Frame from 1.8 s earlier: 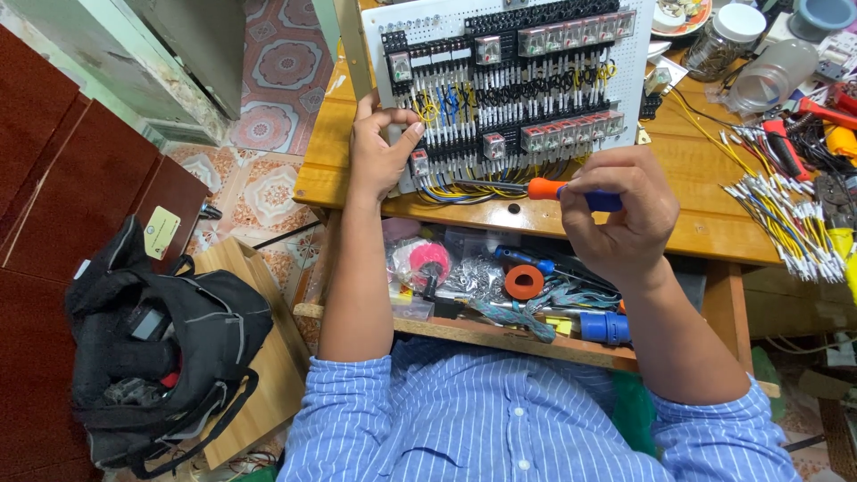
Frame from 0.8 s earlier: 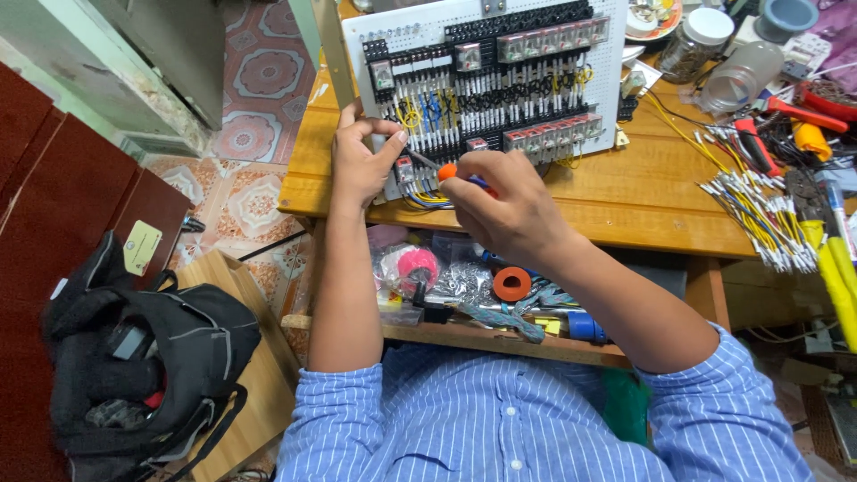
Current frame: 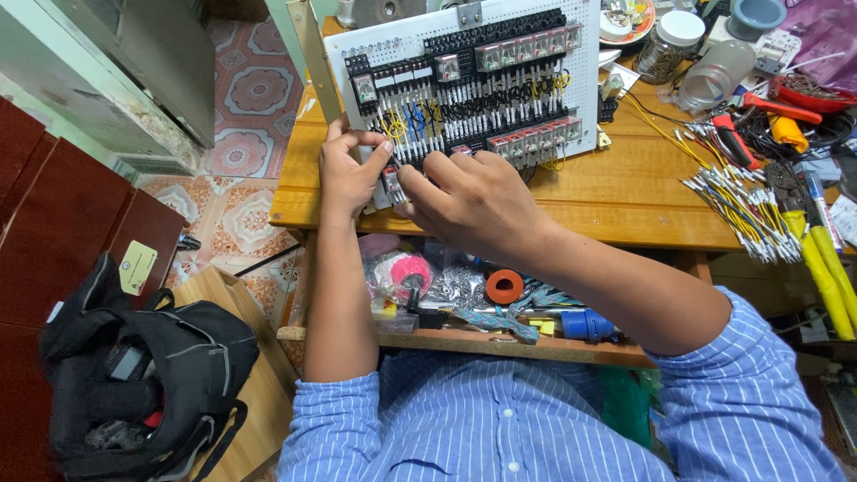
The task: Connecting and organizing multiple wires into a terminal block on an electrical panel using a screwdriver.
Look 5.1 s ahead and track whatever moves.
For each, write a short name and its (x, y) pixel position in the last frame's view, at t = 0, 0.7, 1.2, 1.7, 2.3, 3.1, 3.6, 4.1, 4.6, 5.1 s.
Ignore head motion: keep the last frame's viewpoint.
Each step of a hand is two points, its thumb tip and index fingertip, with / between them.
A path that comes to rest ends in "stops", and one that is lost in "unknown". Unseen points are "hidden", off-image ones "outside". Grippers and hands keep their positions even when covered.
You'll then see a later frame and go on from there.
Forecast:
orange and blue screwdriver: (420, 185) (414, 184) (525, 188) (610, 175) (606, 173) (600, 176) (601, 177) (597, 178) (594, 184) outside
left hand: (387, 147)/(383, 144) (389, 148)/(384, 145) (388, 146)/(382, 143) (383, 142)/(382, 144) (391, 130)/(384, 139) (394, 126)/(386, 134) (359, 117)/(358, 129) (383, 127)/(354, 136) (329, 120)/(329, 137) (315, 121)/(320, 136)
right hand: (409, 196)/(403, 171) (404, 191)/(417, 182) (550, 182)/(553, 177) (653, 154)/(641, 166) (647, 154)/(638, 168) (641, 156)/(631, 168) (643, 156)/(633, 167) (637, 159)/(631, 169) (633, 159)/(620, 166) outside

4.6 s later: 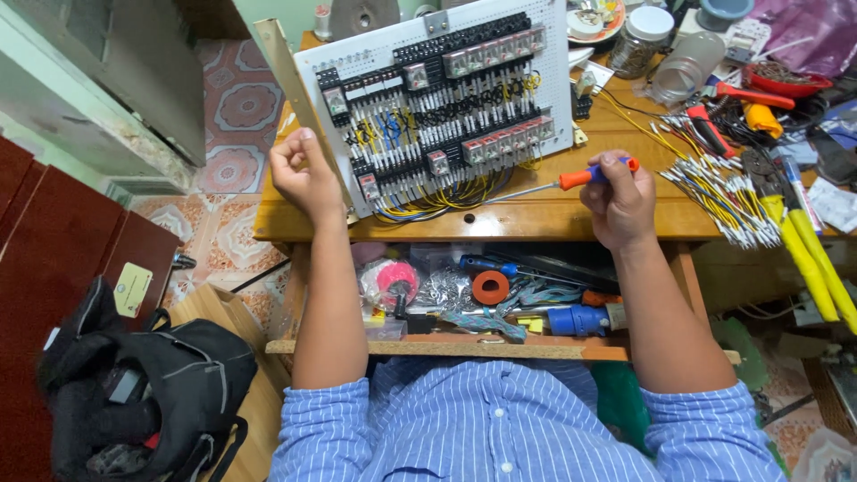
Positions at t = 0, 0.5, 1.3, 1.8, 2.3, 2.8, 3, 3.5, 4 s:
orange and blue screwdriver: (569, 181) (836, 115) (706, 133) (702, 133) (724, 126) (688, 118) (605, 162) (518, 240) (515, 252)
short yellow wire with white ends: hidden hidden hidden hidden hidden (642, 126) (544, 169) (479, 263) (482, 276)
left hand: (304, 132)/(306, 149) (291, 135)/(297, 148) (288, 141)/(296, 147) (291, 139)/(300, 150) (291, 138)/(302, 147) (293, 143)/(300, 153) (424, 207)/(425, 221) (513, 367)/(566, 323) (499, 380)/(564, 341)
right hand: (604, 154)/(593, 161) (834, 36)/(856, 18) (695, 149)/(722, 142) (692, 148)/(722, 148) (717, 141)/(734, 148) (660, 144)/(662, 125) (569, 182)/(569, 177) (487, 261)/(489, 266) (486, 276)/(486, 280)

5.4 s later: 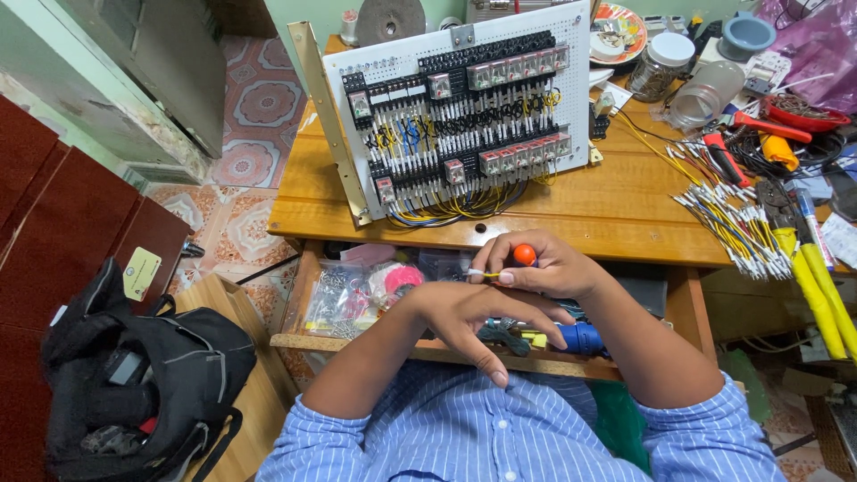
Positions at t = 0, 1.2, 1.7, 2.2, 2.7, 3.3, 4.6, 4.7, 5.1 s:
orange and blue screwdriver: (525, 257) (546, 201) (561, 203) (568, 214) (529, 221) (542, 214) (549, 213) stops
short yellow wire with white ends: (491, 274) (507, 197) (524, 201) (509, 194) (498, 194) (497, 201) (505, 211) (507, 211) (510, 201)
left hand: (505, 383)/(565, 344) (487, 210)/(498, 206) (503, 215)/(507, 209) (488, 200)/(492, 197) (504, 210)/(503, 196) (496, 207)/(498, 201) (502, 217)/(505, 218) (504, 217)/(506, 219) (502, 207)/(511, 213)
right hand: (496, 278)/(495, 280) (522, 196)/(524, 188) (536, 189)/(541, 184) (536, 197)/(530, 188) (494, 214)/(494, 212) (509, 209)/(507, 216) (513, 195)/(516, 207) (514, 197)/(520, 214) (521, 189)/(521, 201)

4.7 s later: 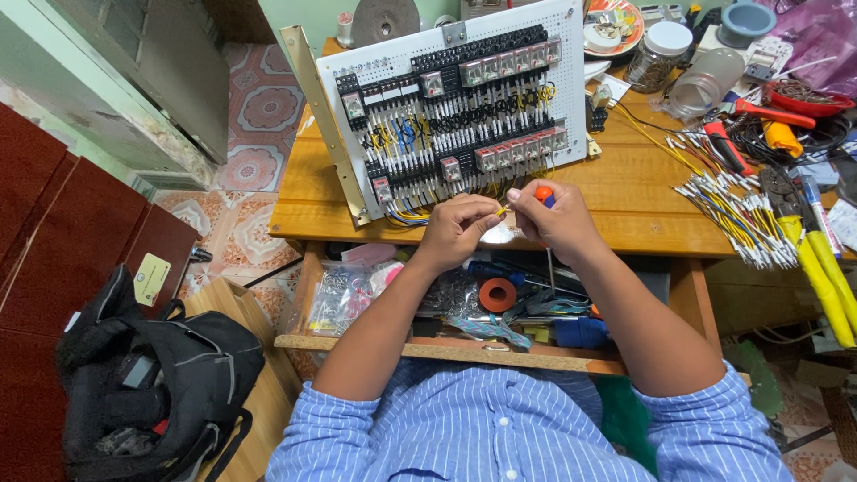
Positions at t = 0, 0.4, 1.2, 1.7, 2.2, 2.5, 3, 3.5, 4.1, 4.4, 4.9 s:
short yellow wire with white ends: (502, 209) (505, 198) (500, 205) (499, 210) (494, 202) (495, 203) (492, 201) (491, 211) (492, 210) (495, 208) (468, 183)
left hand: (499, 215)/(502, 217) (497, 205)/(506, 210) (492, 207)/(498, 218) (500, 211)/(506, 223) (487, 199)/(497, 204) (491, 203)/(493, 191) (488, 197)/(487, 198) (491, 204)/(493, 216) (487, 203)/(487, 208) (491, 205)/(489, 210) (460, 180)/(461, 185)
right hand: (509, 194)/(516, 211) (515, 186)/(516, 198) (510, 200)/(512, 195) (504, 205)/(506, 198) (501, 210)/(501, 202) (502, 206)/(503, 200) (502, 208)/(500, 197) (500, 216)/(495, 207) (498, 213)/(499, 215) (500, 210)/(502, 213) (501, 206)/(501, 207)

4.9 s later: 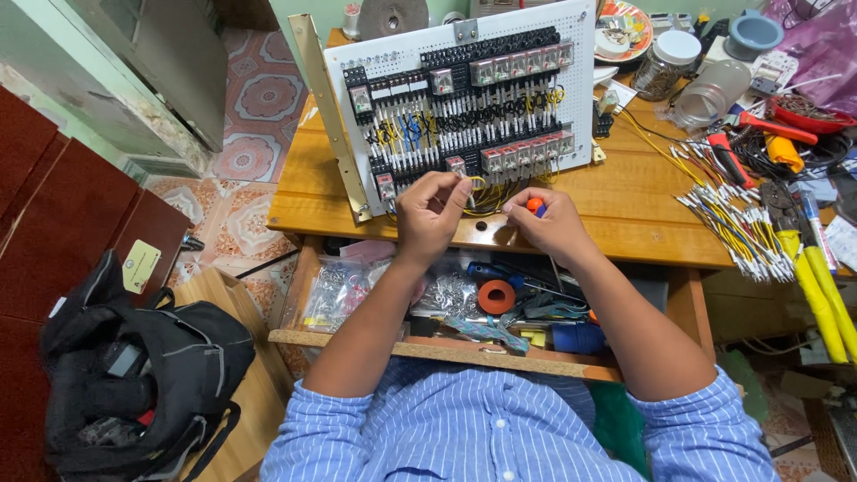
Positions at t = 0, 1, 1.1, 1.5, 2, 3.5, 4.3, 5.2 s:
orange and blue screwdriver: (540, 217) (536, 218) (537, 218) (534, 218) (526, 224) (390, 131) hidden (376, 104)
short yellow wire with white ends: (475, 183) (374, 137) (377, 137) (383, 134) (382, 134) (382, 132) hidden hidden
left hand: (468, 180)/(468, 185) (364, 138)/(359, 137) (369, 136)/(364, 136) (376, 139)/(373, 139) (378, 142)/(374, 139) (378, 138)/(375, 141) (371, 145)/(373, 144) (368, 139)/(371, 135)
right hand: (506, 208)/(505, 209) (500, 213)/(502, 215) (500, 212)/(503, 214) (497, 215)/(500, 216) (491, 217)/(492, 218) (389, 146)/(390, 132) (351, 126)/(350, 123) (355, 119)/(360, 111)

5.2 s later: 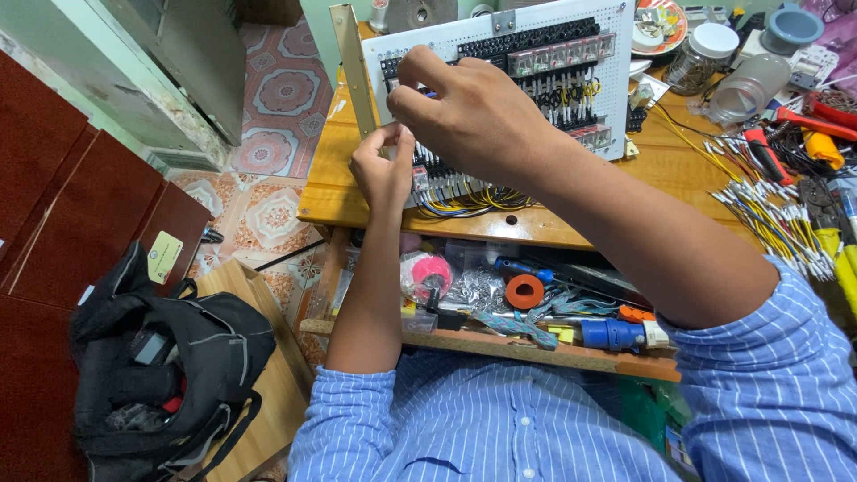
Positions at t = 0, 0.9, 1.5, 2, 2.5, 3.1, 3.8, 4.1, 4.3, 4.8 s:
right hand: (403, 109)/(410, 100) (406, 125)/(400, 113) (404, 124)/(414, 107) (431, 124)/(401, 116) (425, 121)/(416, 113) (407, 120)/(409, 107) (420, 112)/(402, 96) (421, 117)/(405, 107) (437, 125)/(402, 105) (410, 103)/(408, 94)

